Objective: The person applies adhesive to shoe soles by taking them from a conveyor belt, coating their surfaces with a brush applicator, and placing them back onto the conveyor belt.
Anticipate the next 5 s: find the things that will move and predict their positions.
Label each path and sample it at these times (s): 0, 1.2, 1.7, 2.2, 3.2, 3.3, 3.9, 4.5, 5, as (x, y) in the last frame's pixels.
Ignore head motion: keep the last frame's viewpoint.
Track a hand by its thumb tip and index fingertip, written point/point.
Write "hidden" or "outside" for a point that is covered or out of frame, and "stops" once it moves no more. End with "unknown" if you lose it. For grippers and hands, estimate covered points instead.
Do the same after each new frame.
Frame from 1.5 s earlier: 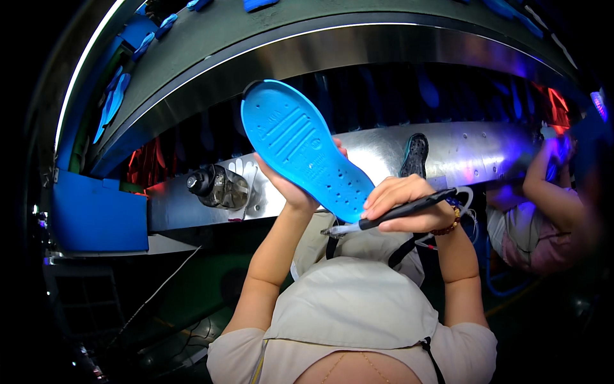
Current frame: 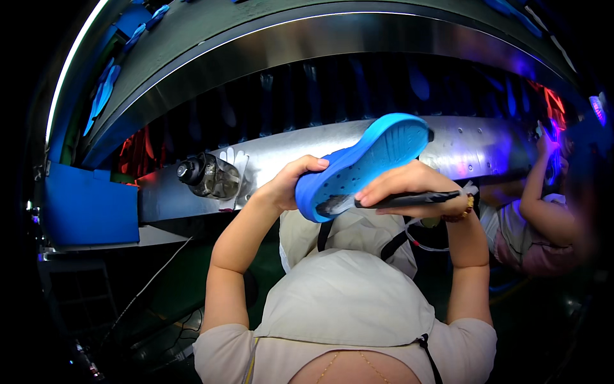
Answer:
blue shoe sole: (363, 165) (314, 157) (311, 164) (310, 156) (325, 105) (323, 103) (346, 119) (358, 178) (351, 174)
black glue brush applicator: (393, 201) (403, 183) (377, 227) (383, 191) (382, 184) (373, 200) (387, 212) (411, 198) (419, 176)
left hand: (323, 158)/(349, 167) (270, 139)/(314, 132) (266, 140)/(315, 129) (249, 138)/(303, 115) (286, 130)/(320, 114) (285, 127)/(321, 113) (301, 123)/(338, 120) (340, 161)/(352, 169) (322, 161)/(336, 164)
right hand: (383, 219)/(368, 208) (393, 191)/(385, 178) (367, 225)/(359, 219) (371, 208)/(364, 195) (367, 195)/(364, 178) (364, 205)/(357, 188) (374, 221)/(365, 208) (399, 203)/(385, 198) (411, 189)/(400, 177)

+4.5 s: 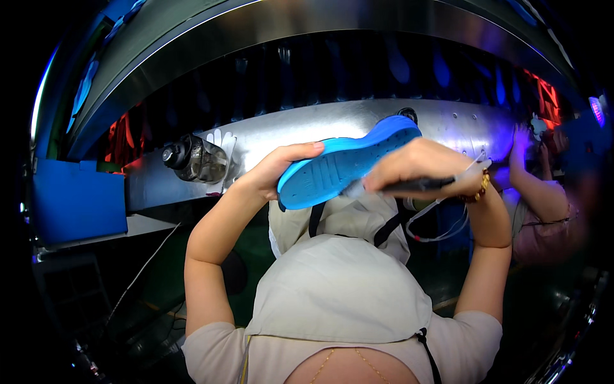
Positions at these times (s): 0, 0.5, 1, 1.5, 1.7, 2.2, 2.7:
blue shoe sole: (345, 163) (337, 159) (340, 139) (166, 64) (78, 59) stops
black glue brush applicator: (403, 185) (412, 162) (415, 109) (404, 158) (406, 159) (394, 159) (405, 161)
left hand: (326, 143)/(340, 151) (307, 143)/(323, 146) (303, 134)/(336, 137) (136, 111)/(177, 71) (104, 87)/(119, 58) outside outside
right hand: (390, 190)/(375, 184) (403, 175)/(392, 162) (395, 108)/(392, 103) (416, 154)/(404, 151) (413, 154)/(403, 152) (400, 154)/(392, 153) (409, 156)/(400, 154)

